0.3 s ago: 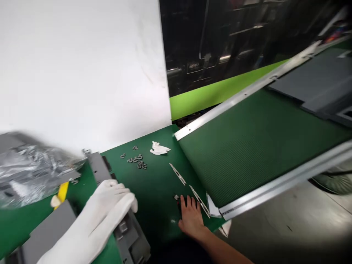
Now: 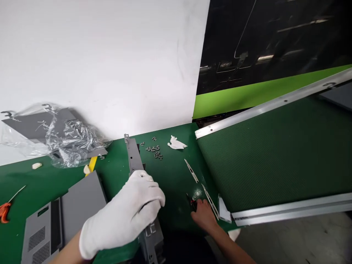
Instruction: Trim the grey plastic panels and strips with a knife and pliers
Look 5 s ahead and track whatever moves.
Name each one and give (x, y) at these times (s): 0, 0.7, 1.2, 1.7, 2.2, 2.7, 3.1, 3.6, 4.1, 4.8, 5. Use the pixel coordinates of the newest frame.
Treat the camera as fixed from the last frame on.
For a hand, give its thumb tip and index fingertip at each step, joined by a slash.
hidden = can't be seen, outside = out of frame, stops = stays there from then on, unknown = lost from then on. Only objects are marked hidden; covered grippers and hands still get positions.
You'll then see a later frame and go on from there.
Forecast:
grey plastic panel with vents: (144, 204) (156, 207) (161, 204) (160, 199) (159, 186) (143, 182) (136, 184) (136, 187) (132, 194) (134, 192) (136, 189)
red and black cutting pliers: (193, 205) outside (218, 232) (215, 224) (204, 197) (193, 197) (186, 211) (188, 212) (187, 209) (193, 195) (195, 184)
left hand: (160, 196)/(165, 211) (214, 195)/(192, 202) (206, 192)/(207, 195) (201, 186)/(210, 188) (188, 165)/(182, 168) (166, 168)/(163, 168) (160, 176)/(152, 176) (155, 175)/(154, 175) (175, 197)/(171, 202) (179, 187)/(176, 188) (179, 180)/(176, 182)
right hand: (196, 215)/(195, 205) outside/(208, 243) outside/(213, 225) (222, 247)/(215, 233) (208, 208)/(206, 205) (198, 205)/(195, 193) (190, 223)/(193, 213) (194, 222)/(196, 217) (190, 223)/(198, 217) (202, 205)/(204, 198) (203, 197)/(204, 190)

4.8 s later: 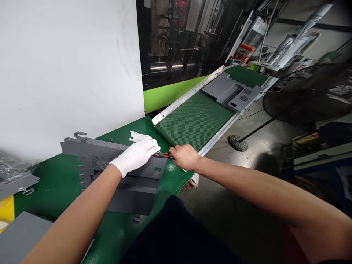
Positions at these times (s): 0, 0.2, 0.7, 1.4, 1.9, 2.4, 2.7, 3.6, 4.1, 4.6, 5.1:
grey plastic panel with vents: (118, 176) (119, 173) (118, 183) (114, 185) (125, 182) (138, 179) (138, 173) (129, 180) (125, 181) (127, 181) (128, 182)
red and black cutting pliers: (167, 155) (165, 149) (166, 155) (151, 162) (161, 159) (170, 156) (149, 144) (125, 144) (124, 143) (128, 139) (124, 141)
left hand: (158, 147)/(155, 152) (156, 143)/(153, 149) (148, 149)/(145, 157) (52, 135)/(49, 139) unknown
right hand: (174, 156)/(174, 154) (173, 153)/(172, 150) (161, 159)/(162, 163) (143, 170)/(143, 175) unknown

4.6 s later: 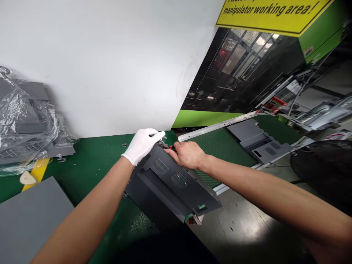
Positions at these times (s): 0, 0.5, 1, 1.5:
grey plastic panel with vents: (167, 187) (171, 189) (177, 188) (179, 189)

